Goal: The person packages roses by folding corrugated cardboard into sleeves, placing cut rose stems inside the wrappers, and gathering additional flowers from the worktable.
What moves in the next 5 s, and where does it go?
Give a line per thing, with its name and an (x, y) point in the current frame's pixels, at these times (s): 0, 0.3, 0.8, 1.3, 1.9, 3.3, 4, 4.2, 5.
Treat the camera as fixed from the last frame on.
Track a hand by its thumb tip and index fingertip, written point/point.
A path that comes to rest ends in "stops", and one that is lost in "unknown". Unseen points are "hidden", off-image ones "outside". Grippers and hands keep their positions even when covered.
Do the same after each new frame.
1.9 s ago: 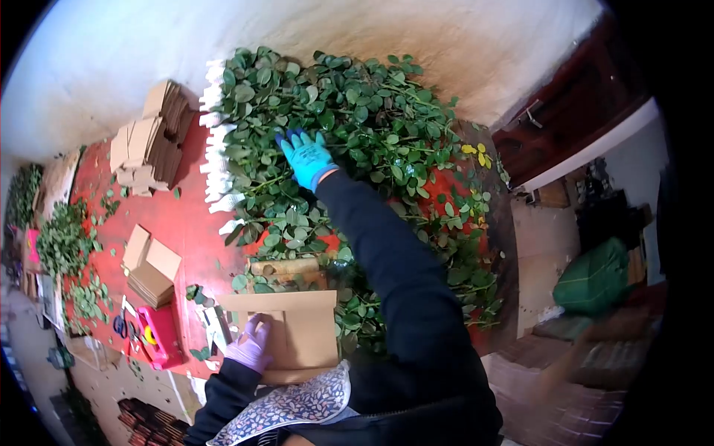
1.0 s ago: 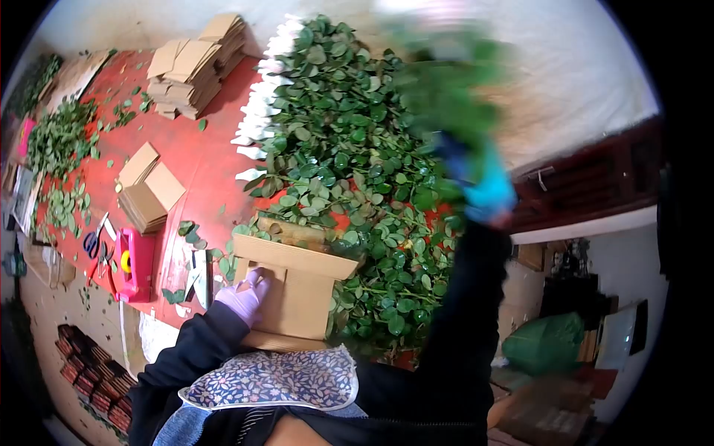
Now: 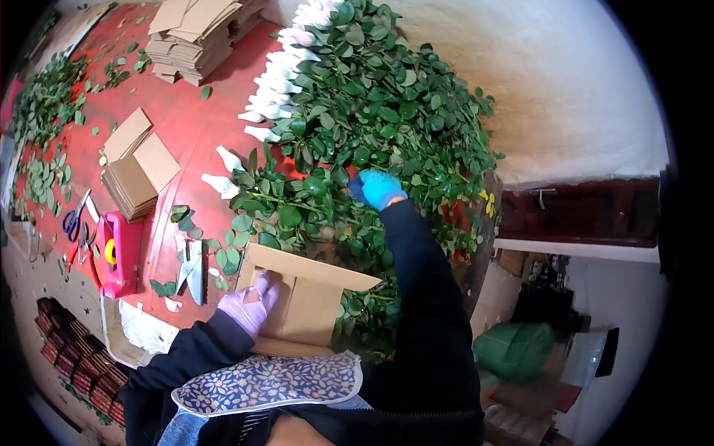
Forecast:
single white-capped rose: (324, 187) (324, 192) (312, 178) (376, 174) (326, 347) (306, 343) stops
leafy white rose stem: hidden hidden hidden hidden hidden (345, 95) (327, 109) (322, 132) hidden
left hand: (259, 324)/(272, 284) (256, 317)/(274, 285) (264, 327)/(276, 287) (261, 327)/(274, 292) (251, 301)/(274, 291) (258, 337)/(275, 293) stops
right hand: (353, 186)/(361, 185) (356, 196)/(361, 192) (343, 184)/(345, 176) (393, 193)/(396, 186) (369, 355)/(364, 345) (348, 115)/(364, 86) (356, 141)/(361, 139) (353, 135)/(364, 130) (467, 90)/(470, 79)

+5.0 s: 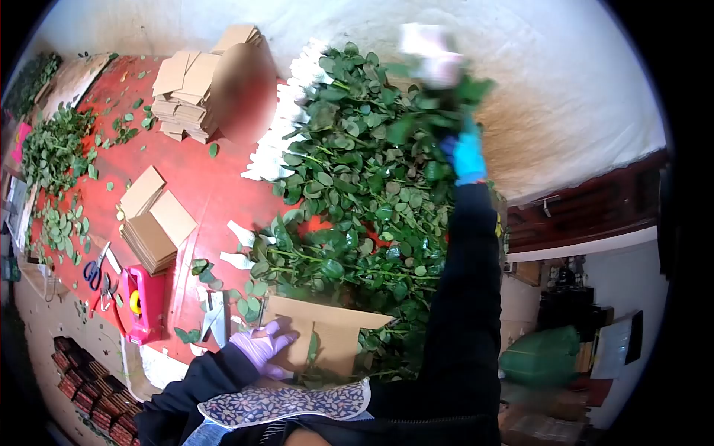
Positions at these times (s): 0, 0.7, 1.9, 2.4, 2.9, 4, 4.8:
small bunch of pale roses: (444, 103) (419, 107) (304, 230) stops
leafy white rose stem: hidden hidden hidden (350, 114) (349, 172) (346, 184) hidden
right hand: (451, 124)/(454, 111) (425, 144)/(440, 131) (327, 233)/(327, 213) (384, 135)/(387, 125) (393, 222)/(394, 210) (391, 196)/(389, 168) (523, 183)/(529, 171)

